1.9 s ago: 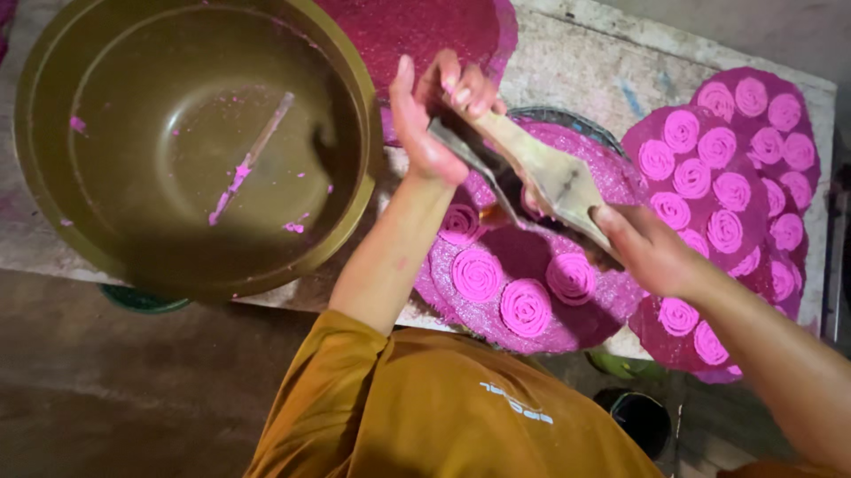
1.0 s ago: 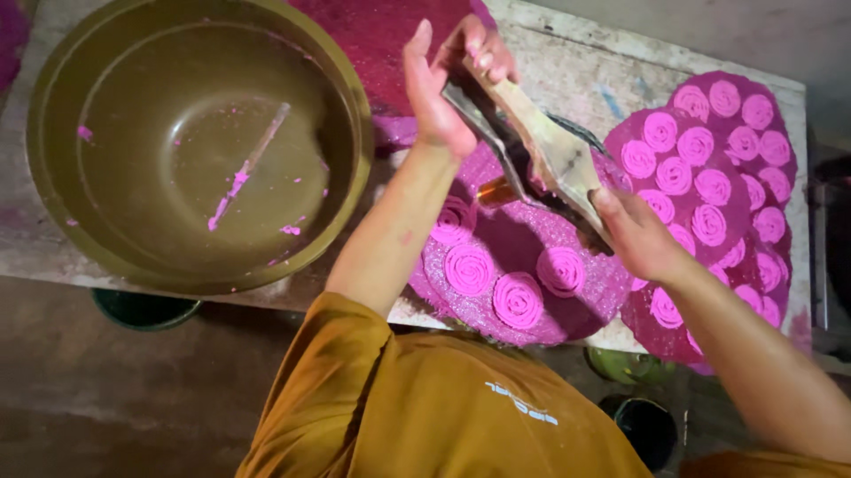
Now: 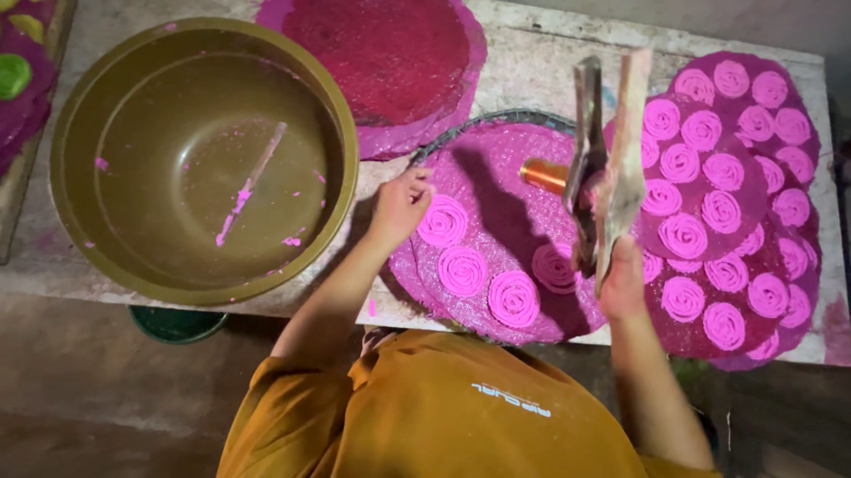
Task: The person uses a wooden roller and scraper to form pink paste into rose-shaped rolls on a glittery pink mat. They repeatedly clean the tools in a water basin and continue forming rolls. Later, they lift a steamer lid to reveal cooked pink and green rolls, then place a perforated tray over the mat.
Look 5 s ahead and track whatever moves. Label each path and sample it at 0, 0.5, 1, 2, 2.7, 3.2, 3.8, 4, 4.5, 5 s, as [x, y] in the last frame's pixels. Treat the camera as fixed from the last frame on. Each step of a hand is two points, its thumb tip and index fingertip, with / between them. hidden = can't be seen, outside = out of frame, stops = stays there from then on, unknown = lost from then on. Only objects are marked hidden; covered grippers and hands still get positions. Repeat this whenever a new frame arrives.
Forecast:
wooden lever dough press: [605, 186] [638, 223] [647, 232] [638, 229] [520, 200] [508, 189] [502, 190] [525, 184] [516, 188] [505, 167]
left hand: [428, 192]/[429, 175] [426, 202]/[426, 179] [423, 183]/[442, 149] [282, 213]/[271, 192] [420, 116]/[447, 135] [411, 107]/[436, 132] [398, 101]/[427, 126] [422, 98]/[449, 123] [415, 105]/[440, 129] [398, 73]/[426, 100]
right hand: [631, 239]/[584, 230] [650, 283]/[607, 254] [668, 289]/[615, 271] [659, 282]/[620, 251] [560, 220]/[564, 256] [543, 211]/[544, 211] [543, 213]/[547, 237] [570, 205]/[572, 224] [568, 212]/[568, 240] [543, 191]/[547, 216]

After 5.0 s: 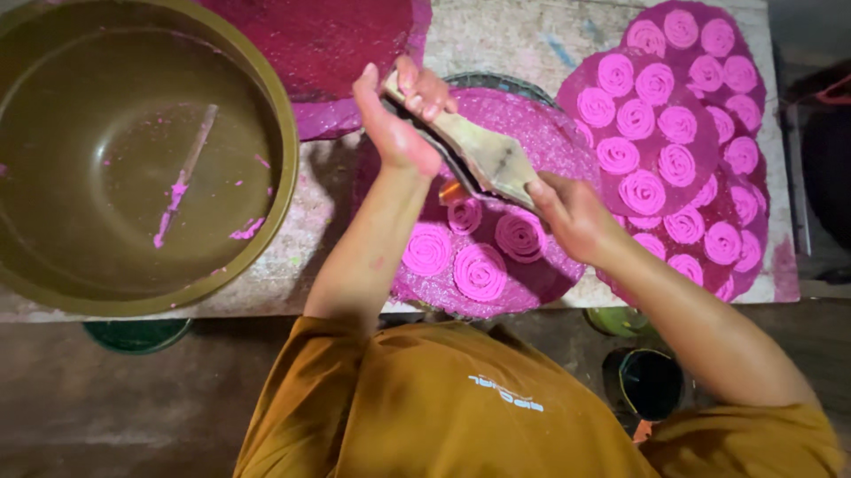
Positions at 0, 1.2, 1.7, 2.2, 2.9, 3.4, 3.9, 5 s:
wooden lever dough press: [492, 162] [576, 155] [561, 443] [461, 423] [430, 359] [296, 314] [201, 343] [94, 399]
thin wooden scraper stick: [186, 175] [186, 175] [186, 175] [186, 175] [186, 175] [186, 175] [186, 175] [334, 220]
small pink dough spiral: [464, 215] [464, 215] [464, 215] [464, 215] [484, 205] [499, 198] [547, 164] [224, 329]
left hand: [369, 66]/[403, 94] [500, 149]/[484, 146] [543, 438]/[568, 403] [402, 408]/[422, 376] [414, 380]/[419, 368] [316, 363]/[315, 336] [257, 355]/[241, 341] [160, 406]/[115, 400]
right hand: [533, 184]/[537, 208] [627, 192]/[610, 218] outside/[664, 420] outside [549, 425]/[540, 466] [510, 258]/[491, 207] [563, 237]/[558, 227] [327, 229]/[320, 221]

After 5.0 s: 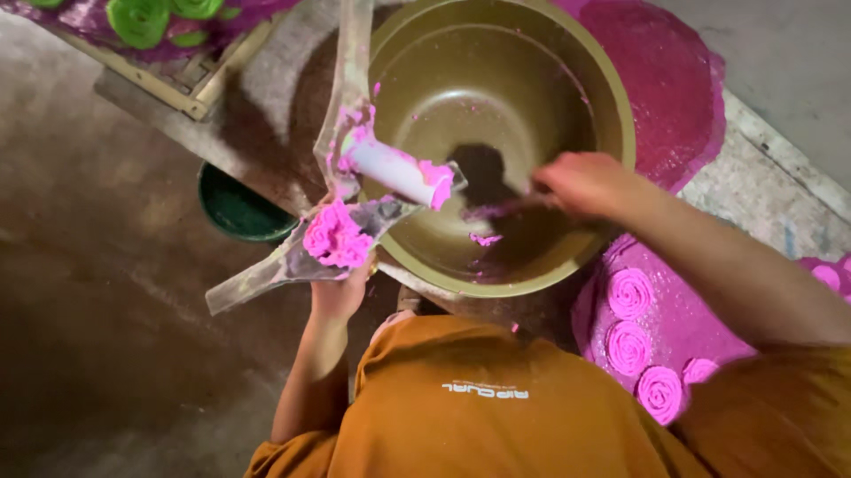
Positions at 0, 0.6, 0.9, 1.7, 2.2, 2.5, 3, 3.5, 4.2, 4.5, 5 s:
wooden lever dough press: [340, 206] [338, 198] [327, 185] [403, 145] [411, 122] [413, 159] [362, 182] [393, 169] [375, 150] [407, 139] [358, 112]
thin wooden scraper stick: [516, 206] [528, 239] [549, 218] [516, 197] [475, 199] [510, 229] [520, 267] [492, 196] [460, 208] [441, 175] [460, 160]
small pink dough spiral: [338, 236] [335, 227] [329, 210] [406, 157] hidden hidden hidden hidden hidden hidden hidden
left hand: [372, 246]/[352, 218] [368, 241]/[352, 212] [366, 216]/[335, 182] [428, 179]/[397, 131] [420, 160]/[408, 114] [415, 167]/[380, 115] [408, 194]/[389, 153] [427, 190]/[395, 151] [411, 162]/[403, 156] [436, 163]/[439, 151] [386, 145]/[357, 108]
right hand: [556, 203]/[548, 194] [569, 245]/[561, 235] [584, 216]/[577, 216] [562, 242]/[548, 195] [498, 238]/[494, 198] [549, 239]/[532, 215] [591, 288]/[580, 252] [527, 247]/[508, 240] [481, 234]/[477, 253] [490, 212]/[481, 238] [489, 199]/[479, 163]

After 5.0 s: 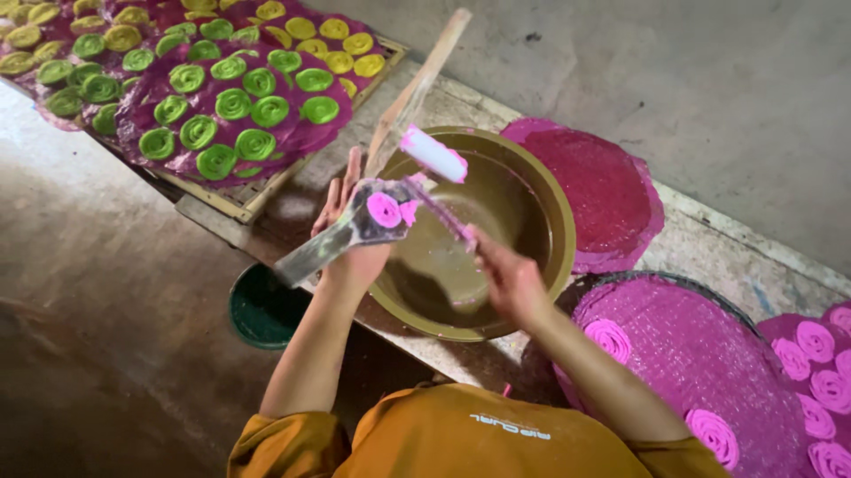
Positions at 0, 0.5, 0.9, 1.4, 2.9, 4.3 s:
wooden lever dough press: [380, 193] [379, 210] [390, 216] [387, 217] [725, 373] [751, 383]
thin wooden scraper stick: [456, 226] [477, 223] [459, 247] [471, 263] [517, 255] [517, 255]
left hand: [400, 216]/[380, 190] [387, 213]/[351, 171] [386, 220]/[365, 184] [400, 231]/[381, 208] [708, 417]/[736, 406] [676, 269]/[695, 296]
right hand: [484, 260]/[472, 232] [499, 244]/[492, 227] [496, 262]/[480, 244] [499, 284]/[484, 269] [784, 409]/[804, 357] [795, 429]/[780, 468]

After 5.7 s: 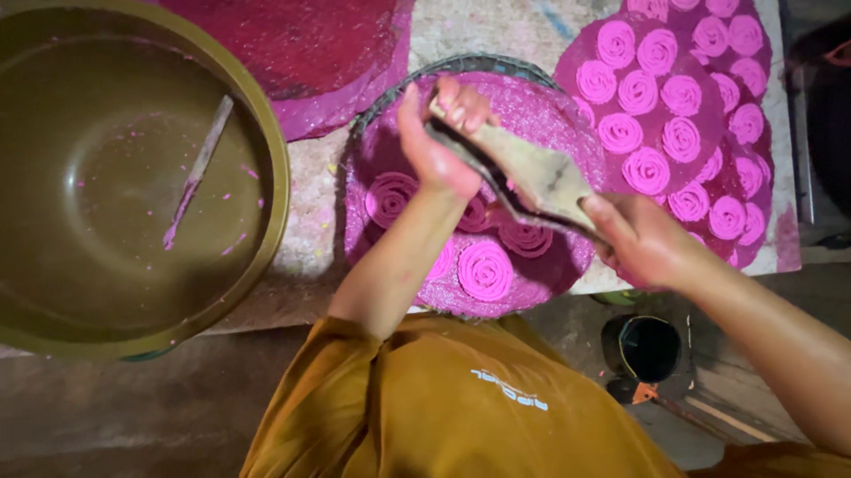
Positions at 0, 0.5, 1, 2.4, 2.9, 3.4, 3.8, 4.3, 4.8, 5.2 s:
wooden lever dough press: [535, 179] [483, 171] [554, 155] [608, 128] [642, 205] [642, 215] [643, 216] [643, 221] [646, 220] [654, 208]
left hand: [411, 84]/[445, 110] [347, 76]/[383, 105] [445, 49]/[472, 76] [431, 193]/[438, 174] [460, 223]/[463, 208] [450, 227]/[457, 218] [447, 217]/[449, 211] [448, 213]/[446, 213] [453, 214]/[472, 200] [419, 210]/[432, 179]
right hand: [588, 200]/[590, 233] [536, 193]/[535, 226] [609, 182]/[614, 222] [648, 182]/[594, 193] [663, 254]/[612, 246] [658, 259]/[608, 251] [659, 263]/[619, 240] [658, 268]/[619, 246] [659, 272]/[619, 254] [667, 261]/[621, 243]

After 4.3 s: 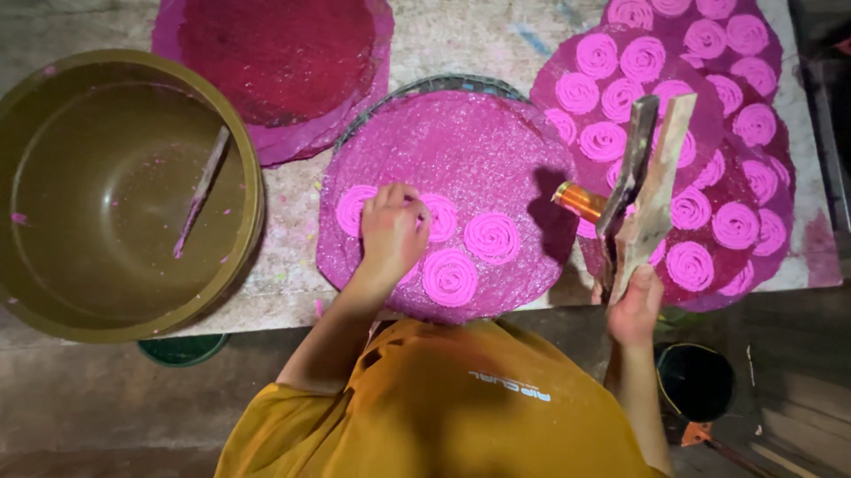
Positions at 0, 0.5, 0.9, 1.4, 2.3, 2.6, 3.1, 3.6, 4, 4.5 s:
wooden lever dough press: [638, 215] [641, 214] [650, 200] [567, 171] [474, 69] [409, 311] [366, 413] [343, 283] [311, 305] [91, 282]
pink dough spiral: [436, 218] [436, 218] [436, 218] [436, 218] [436, 218] [436, 218] [436, 218] [436, 218] [435, 207] [468, 175]
left hand: [426, 217]/[423, 218] [430, 219]/[449, 203] [390, 217]/[400, 186] [423, 212]/[406, 160] [447, 132]/[432, 47] [440, 318]/[460, 277] [299, 411]/[325, 388] [347, 339]/[356, 308] [323, 359]/[316, 322] [152, 339]/[170, 299]
right hand: [653, 267]/[615, 242] [653, 272]/[614, 252] [662, 259]/[616, 239] [581, 225]/[558, 229] [542, 124]/[530, 92] [480, 381]/[484, 281] [506, 463]/[523, 419] [446, 217]/[444, 156] [451, 225]/[434, 188] [476, 188]/[480, 161]

